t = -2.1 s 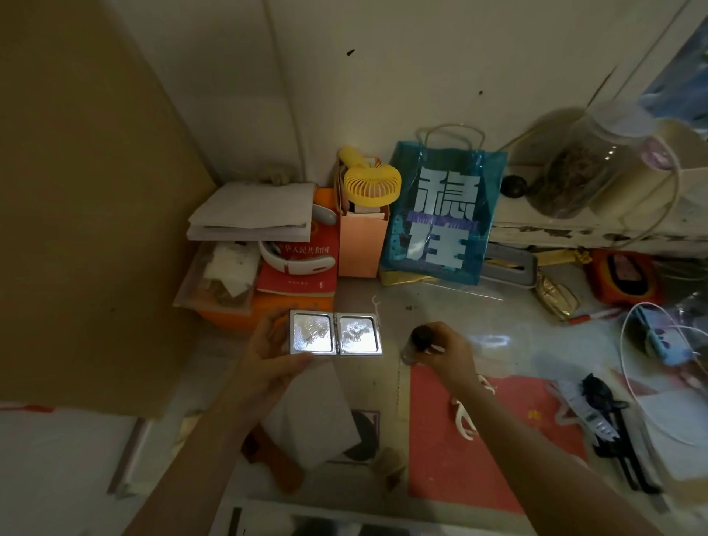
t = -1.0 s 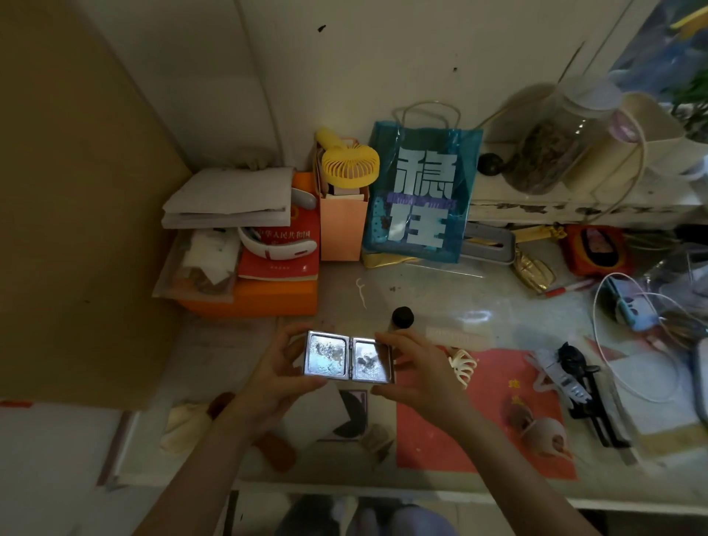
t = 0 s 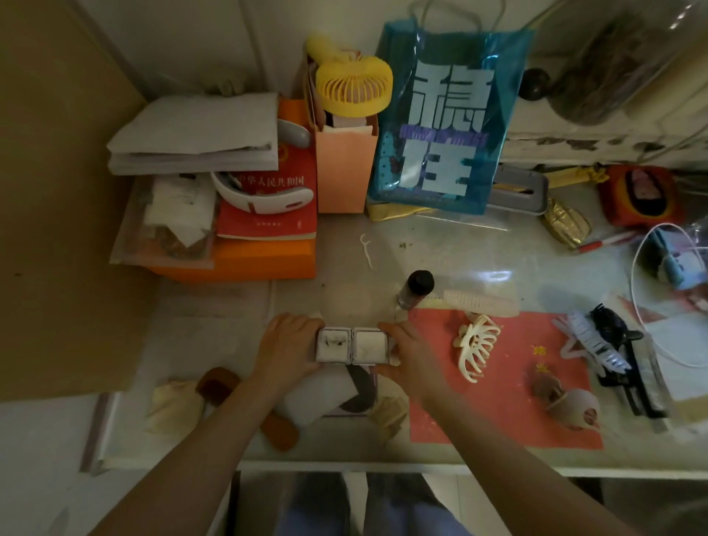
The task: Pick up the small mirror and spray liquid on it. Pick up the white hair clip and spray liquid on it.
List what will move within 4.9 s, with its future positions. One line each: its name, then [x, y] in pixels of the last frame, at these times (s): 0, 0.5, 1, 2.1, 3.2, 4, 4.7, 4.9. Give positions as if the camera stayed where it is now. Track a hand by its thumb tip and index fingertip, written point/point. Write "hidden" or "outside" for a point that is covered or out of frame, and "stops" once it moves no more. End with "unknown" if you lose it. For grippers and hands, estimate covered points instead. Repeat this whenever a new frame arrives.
small folding mirror: [352, 346] [343, 335] [340, 338] [344, 344] stops
white claw hair clip: [477, 347] [477, 347] [477, 347] [477, 347] [520, 345] [653, 301] [435, 281] [377, 268]
left hand: [332, 360]/[323, 331] [321, 357]/[316, 314] [317, 353]/[311, 313] [491, 373]/[477, 323] [513, 336]/[499, 323] [656, 313]/[634, 243] [413, 294]/[404, 243] [353, 277]/[344, 236]
right hand: [370, 366]/[378, 325] [358, 352]/[368, 314] [355, 360]/[368, 315] [521, 426]/[527, 378] [564, 357]/[560, 320] [672, 356]/[649, 300] [490, 315]/[477, 257] [438, 310]/[465, 255]

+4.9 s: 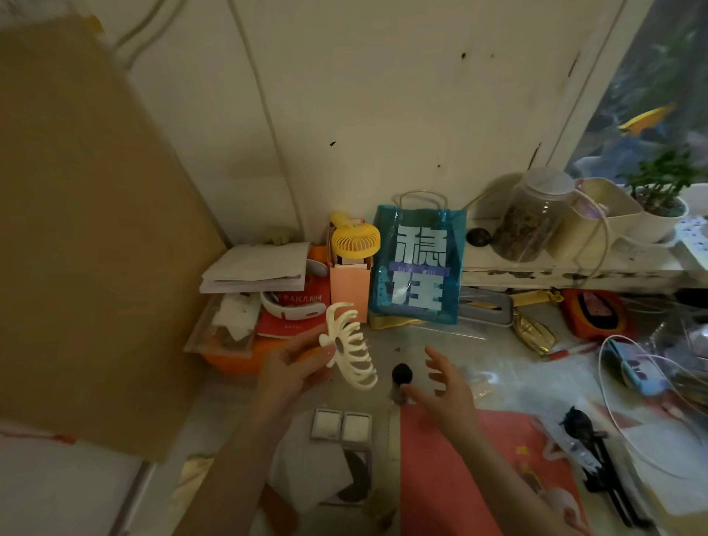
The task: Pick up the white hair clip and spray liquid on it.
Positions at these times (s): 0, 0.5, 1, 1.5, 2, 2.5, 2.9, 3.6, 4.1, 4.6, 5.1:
clear spray bottle with black top: [400, 382] [398, 380] [386, 276] [419, 86] outside outside [470, 55] [475, 156] [432, 292] [429, 366] [420, 403]
white claw hair clip: [350, 346] [339, 335] [327, 250] [301, 47] outside outside outside [334, 65] [364, 247] [355, 348] [345, 395]
left hand: [333, 349]/[331, 326] [322, 338]/[321, 318] [306, 250]/[307, 234] [264, 54]/[268, 14] outside outside outside [295, 70]/[293, 29] [341, 247]/[337, 225] [337, 354]/[338, 333] [331, 397]/[329, 377]
right hand: [403, 387]/[424, 347] [391, 382]/[395, 367] [397, 251]/[393, 228] [378, 40]/outside outside outside [411, 48]/outside [407, 123]/[458, 2] [415, 279]/[422, 250] [419, 372]/[423, 346] [412, 417]/[417, 391]

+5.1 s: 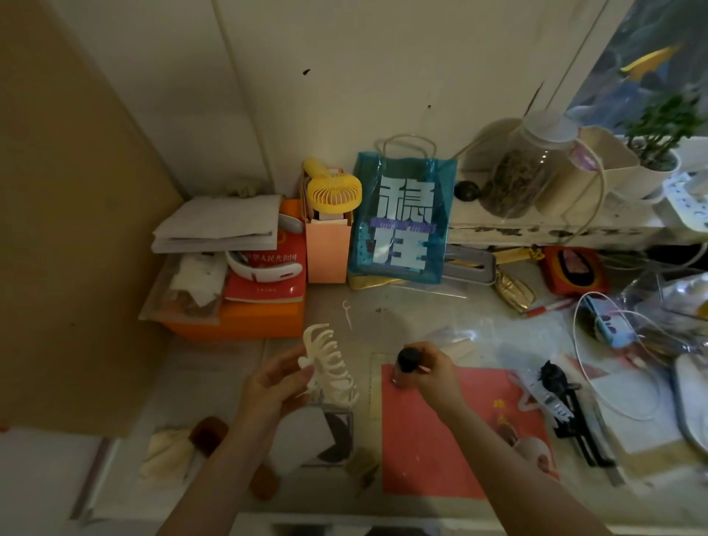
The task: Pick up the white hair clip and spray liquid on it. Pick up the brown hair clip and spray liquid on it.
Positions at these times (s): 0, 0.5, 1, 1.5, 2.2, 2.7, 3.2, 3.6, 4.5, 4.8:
white claw hair clip: [329, 365] [326, 374] [324, 391] [287, 437] stops
left hand: [314, 369]/[311, 347] [308, 377]/[307, 357] [304, 393]/[304, 372] [269, 454]/[267, 401] [279, 445]/[280, 408] [281, 435]/[283, 400] [374, 451]/[390, 407] [485, 452]/[491, 407] [525, 453]/[523, 415] [536, 463]/[524, 433]
right hand: [397, 381]/[403, 355] [395, 386]/[412, 352] [314, 436]/[333, 391] [282, 473]/[296, 437] [292, 463]/[306, 436] [318, 449]/[335, 424] [437, 479]/[456, 434] [528, 497]/[545, 451] [541, 494]/[549, 461] [549, 474]/[548, 470]

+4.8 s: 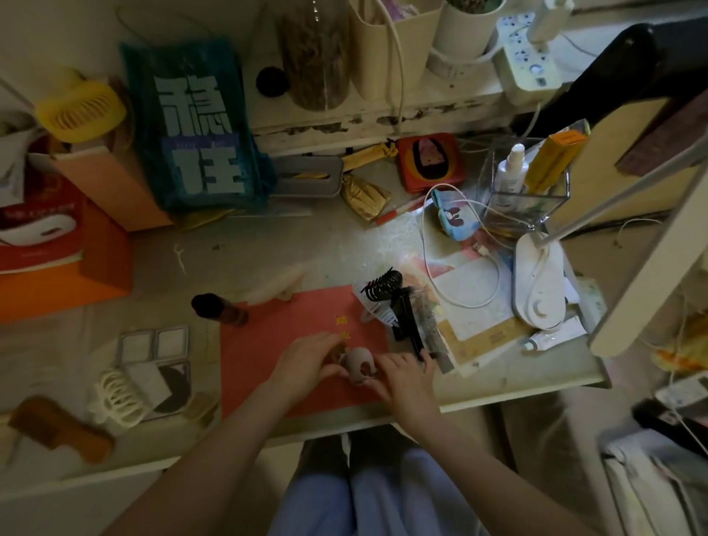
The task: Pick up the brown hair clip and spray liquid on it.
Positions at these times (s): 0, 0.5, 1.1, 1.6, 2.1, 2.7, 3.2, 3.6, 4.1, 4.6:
clear spray bottle with black top: [219, 309] [219, 309] [219, 309] [218, 310] [167, 296] outside hidden hidden hidden hidden
brown hair clip: [357, 364] [315, 336] [96, 321] [39, 315] [0, 294] outside hidden hidden hidden hidden
left hand: [351, 373]/[346, 346] [310, 355]/[300, 323] [79, 336]/[66, 311] [1, 332]/[10, 307] outside outside unknown
right hand: [365, 380]/[373, 374] [331, 356]/[328, 328] [177, 346]/[196, 281] [173, 322]/[209, 284] [139, 309]/[145, 281] outside unknown

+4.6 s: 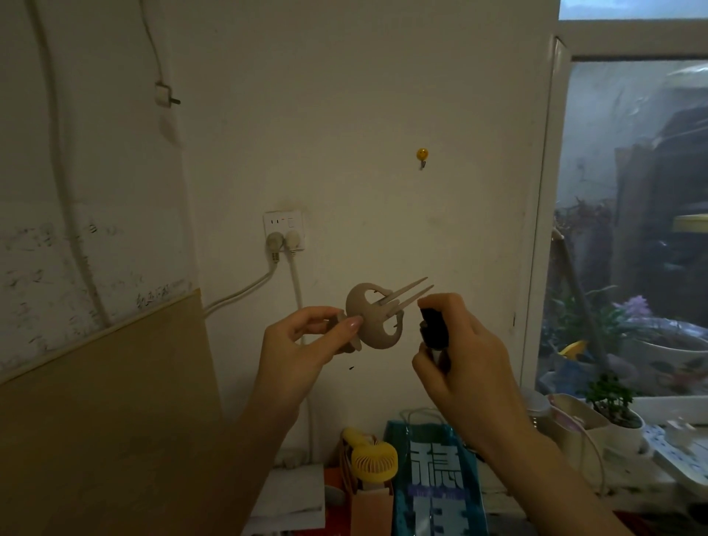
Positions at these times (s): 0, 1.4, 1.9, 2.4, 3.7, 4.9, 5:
clear spray bottle with black top: [437, 340] [481, 492] outside outside outside stops
brown hair clip: [374, 315] [393, 442] outside outside outside outside outside
left hand: [353, 320]/[347, 315] [385, 447]/[369, 440] outside outside outside outside outside
right hand: [412, 347]/[414, 310] [452, 459]/[461, 408] outside outside outside outside outside

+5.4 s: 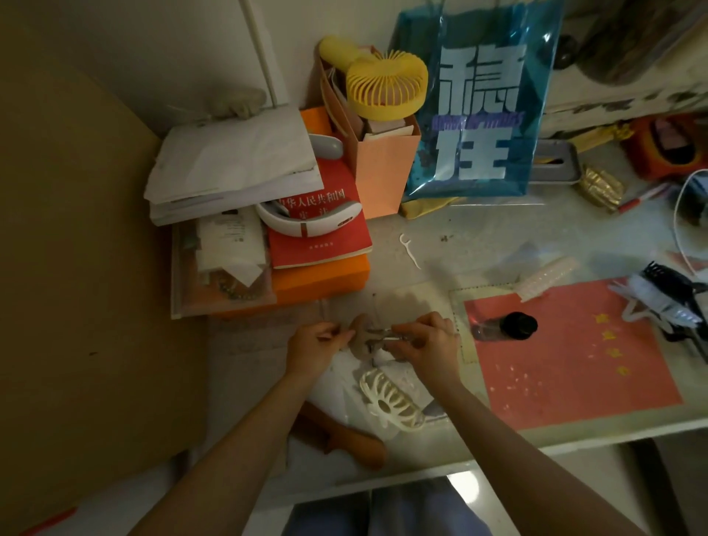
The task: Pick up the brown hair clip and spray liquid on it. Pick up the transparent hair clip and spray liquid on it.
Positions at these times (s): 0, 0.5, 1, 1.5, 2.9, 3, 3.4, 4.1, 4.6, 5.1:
clear spray bottle with black top: [506, 327] [506, 327] [506, 327] [506, 327] [506, 327] [506, 327] [506, 327] [512, 325] [675, 226] hidden
transparent hair clip: [545, 279] [545, 279] [545, 279] [545, 279] [664, 215] [658, 230] [570, 292] [497, 349] [527, 247] hidden
left hand: [351, 331]/[344, 327] [363, 335]/[354, 318] [501, 307]/[496, 272] [577, 273]/[558, 238] [696, 239]/[692, 194] [699, 256]/[692, 212] [605, 326]/[590, 289] [533, 380]/[505, 353] [569, 297]/[563, 257] unknown
right hand: [386, 343]/[391, 327] [400, 352]/[405, 328] [571, 351]/[586, 306] [615, 284]/[607, 241] outside outside/[705, 208] [605, 332]/[584, 265] [536, 345]/[519, 315] outside unknown

